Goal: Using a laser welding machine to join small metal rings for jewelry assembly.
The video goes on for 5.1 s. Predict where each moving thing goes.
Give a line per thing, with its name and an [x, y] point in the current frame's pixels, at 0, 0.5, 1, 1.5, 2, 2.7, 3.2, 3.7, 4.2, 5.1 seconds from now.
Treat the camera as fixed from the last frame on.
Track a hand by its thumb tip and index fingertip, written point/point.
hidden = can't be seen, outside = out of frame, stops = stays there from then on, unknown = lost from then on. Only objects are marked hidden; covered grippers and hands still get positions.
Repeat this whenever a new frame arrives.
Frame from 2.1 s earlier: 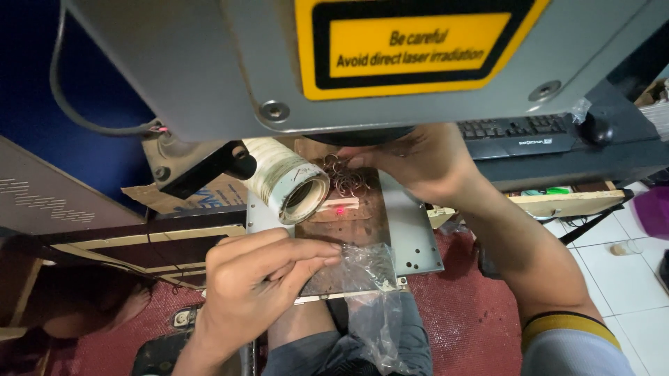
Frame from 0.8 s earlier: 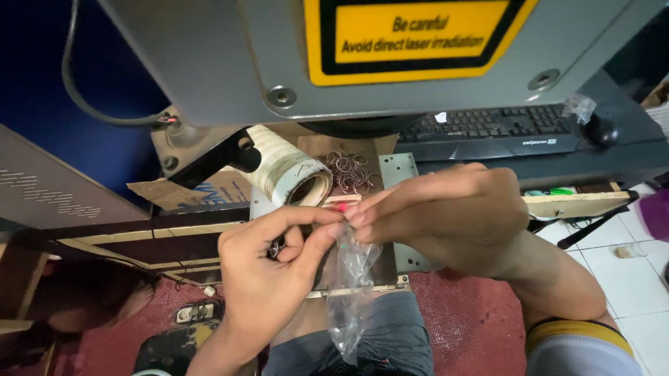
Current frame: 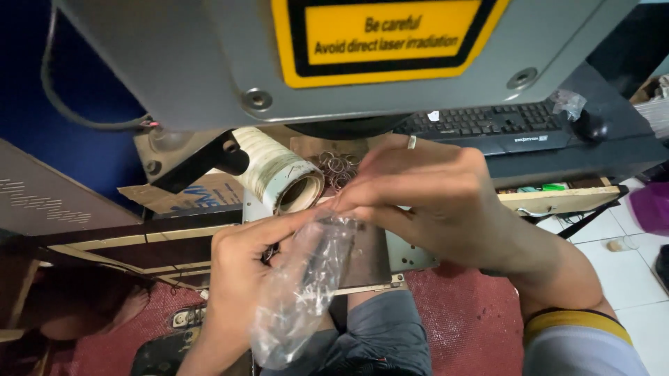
clear plastic bag: [301, 287] [305, 264] [316, 263] [312, 262] [324, 256] [330, 264] [321, 262] [325, 243] [327, 250] [325, 249]
small bunch of metal rings: [270, 253] [224, 263] [239, 274] [240, 271] [241, 269] [265, 256] [257, 253] [251, 259] [254, 264] [251, 265]
left hand: [320, 231]/[329, 209] [259, 230]/[291, 227] [306, 249]/[292, 248] [296, 247]/[288, 250] [309, 246]/[300, 245] [327, 244]/[326, 229] [312, 240]/[322, 224] [312, 244]/[316, 236] [318, 255]/[319, 249] [313, 254]/[317, 240]
right hand: [343, 213]/[337, 208] [355, 207]/[353, 191] [325, 201]/[327, 191] [343, 194]/[348, 189] [340, 201]/[342, 192] [328, 216]/[342, 206] [332, 225]/[316, 196] [393, 225]/[393, 210] [402, 215]/[406, 209] [354, 194]/[333, 168]

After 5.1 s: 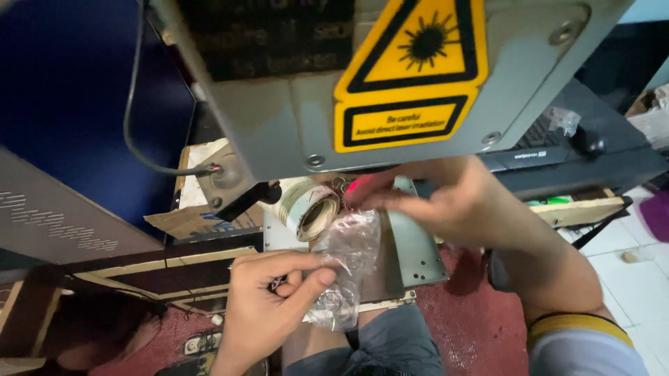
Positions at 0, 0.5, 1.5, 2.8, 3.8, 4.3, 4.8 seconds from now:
clear plastic bag: [343, 266] [320, 263] [321, 264] [344, 265] [339, 272] [339, 273] [331, 264]
small bunch of metal rings: [277, 283] [261, 280] [262, 282] [278, 276] [275, 279] [274, 279] [268, 281]
left hand: [332, 271]/[335, 258] [306, 261]/[309, 254] [307, 265]/[310, 256] [335, 261]/[334, 264] [326, 265]/[329, 253] [327, 263]/[330, 250] [316, 262]/[323, 258]
right hand: [369, 215]/[349, 193] [357, 212]/[318, 172] [344, 185]/[335, 194] [375, 224]/[366, 210] [355, 240]/[355, 237] [358, 232]/[358, 236] [369, 218]/[362, 204]

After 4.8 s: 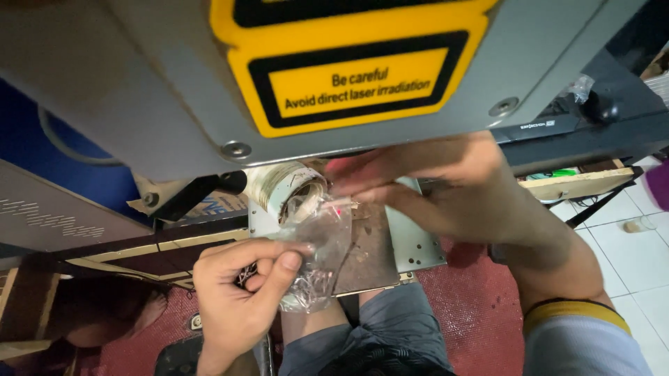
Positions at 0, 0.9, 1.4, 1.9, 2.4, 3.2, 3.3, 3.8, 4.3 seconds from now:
heap of small metal rings: [350, 181] [350, 181] hidden hidden hidden [345, 184] [345, 182] [373, 174] [352, 198]
left hand: [299, 252]/[308, 248] [291, 250]/[300, 247] [290, 252]/[301, 248] [291, 252]/[302, 249] [290, 252]/[301, 249] [290, 252]/[299, 250] [291, 252]/[300, 252] [305, 249]/[302, 268] [309, 249]/[317, 230]
right hand: [354, 206]/[344, 190] [382, 177]/[367, 180] [345, 199]/[337, 181] [339, 193]/[322, 168] [336, 184]/[332, 187] [351, 183]/[342, 174] [352, 180]/[341, 170] [376, 179]/[357, 157] [347, 197]/[332, 193]

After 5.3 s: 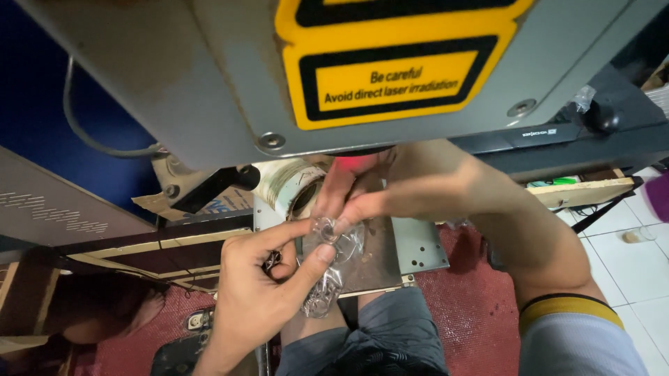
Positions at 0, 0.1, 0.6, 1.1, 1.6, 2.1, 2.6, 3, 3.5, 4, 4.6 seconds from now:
clear plastic bag: [330, 261] [331, 263] [330, 267] [326, 264] [319, 251] [317, 247] [317, 249] [317, 251] [318, 250] [319, 250] [324, 252]
heap of small metal rings: [328, 229] [326, 231] [323, 282] [319, 285] [316, 279] [315, 278] [315, 278] [315, 279] [315, 279] [317, 281] [319, 285]
small bunch of metal rings: [272, 261] [272, 260] [270, 260] [266, 259] [256, 263] stops
left hand: [327, 247]/[326, 223] [328, 247]/[324, 229] [329, 252]/[318, 222] [326, 249]/[323, 218] [310, 247]/[316, 243] [308, 246]/[313, 241] [308, 246]/[314, 242] [307, 246]/[315, 244] [308, 247]/[314, 243] [309, 248]/[314, 244] [314, 250]/[318, 244]
right hand: [336, 219]/[328, 217] [332, 222]/[321, 226] [333, 226]/[327, 219] [361, 259]/[341, 220] [368, 197]/[354, 159] [354, 192]/[340, 187] [351, 199]/[339, 192] [354, 197]/[337, 191] [360, 186]/[346, 186] [373, 193]/[353, 194] [362, 185]/[340, 164]

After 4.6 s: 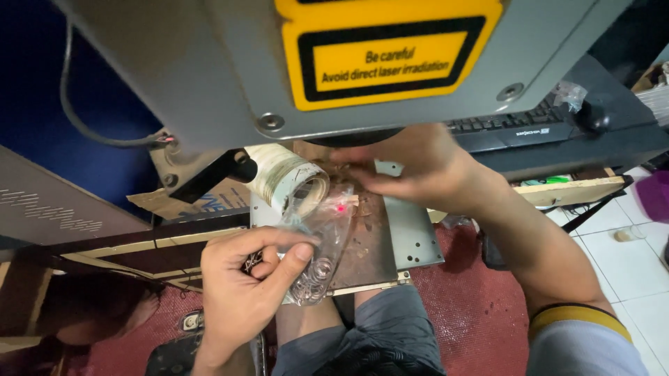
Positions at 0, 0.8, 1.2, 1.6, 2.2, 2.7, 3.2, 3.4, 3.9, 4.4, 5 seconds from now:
clear plastic bag: [319, 248] [321, 253] [317, 258] [315, 252] [322, 249] [322, 252] [348, 242] [457, 192] hidden hidden [430, 109]
heap of small metal rings: [314, 280] [312, 281] [315, 277] [312, 276] [312, 274] [314, 275] [339, 267] hidden hidden hidden hidden
small bunch of metal rings: [252, 261] [254, 264] [252, 265] [249, 267] [247, 266] [249, 265] [240, 266] [231, 266] hidden hidden [249, 283]
left hand: [309, 246]/[313, 240] [316, 250]/[317, 241] [309, 249]/[313, 237] [300, 247]/[306, 238] [301, 246]/[307, 241] [305, 247]/[311, 242] [275, 256]/[294, 233] [251, 247]/[276, 242] [166, 251]/[165, 253] [168, 276]/[166, 264] [199, 256]/[226, 203]
right hand: [356, 181]/[335, 162] [342, 207]/[330, 208] [342, 236]/[331, 223] [354, 206]/[341, 187] [356, 194]/[348, 161] [327, 204]/[315, 200] [393, 218]/[389, 200] [491, 138]/[503, 134] [499, 82]/[512, 78] [505, 101]/[519, 108] [300, 291]/[270, 283]

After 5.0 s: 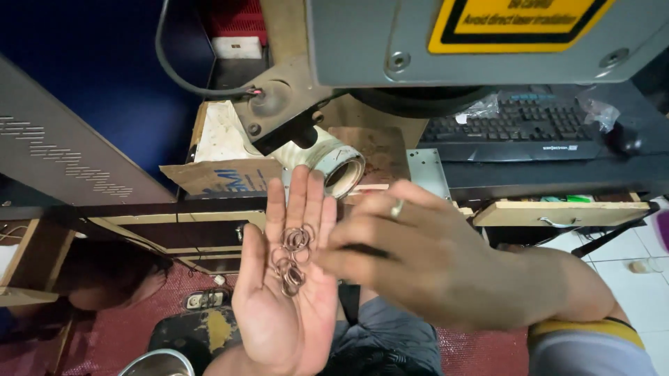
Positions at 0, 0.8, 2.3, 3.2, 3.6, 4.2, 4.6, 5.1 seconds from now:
small bunch of metal rings: [291, 259] [293, 255] [308, 226] hidden hidden hidden hidden hidden
small metal ring: hidden [306, 229] [372, 222] [371, 198] [372, 198] [373, 201] stops
left hand: [247, 228]/[277, 181] [261, 219]/[273, 196] [369, 226]/[369, 219] [356, 198]/[351, 189] [351, 188]/[348, 215] [371, 196]/[352, 208] [324, 243]/[322, 225] [325, 245]/[326, 225]
right hand: [351, 269]/[319, 259] [321, 229]/[316, 227] [372, 224]/[385, 221] [382, 195]/[385, 193] [380, 192]/[384, 191] [380, 198]/[383, 187] [429, 278]/[412, 186] [431, 278]/[412, 190]

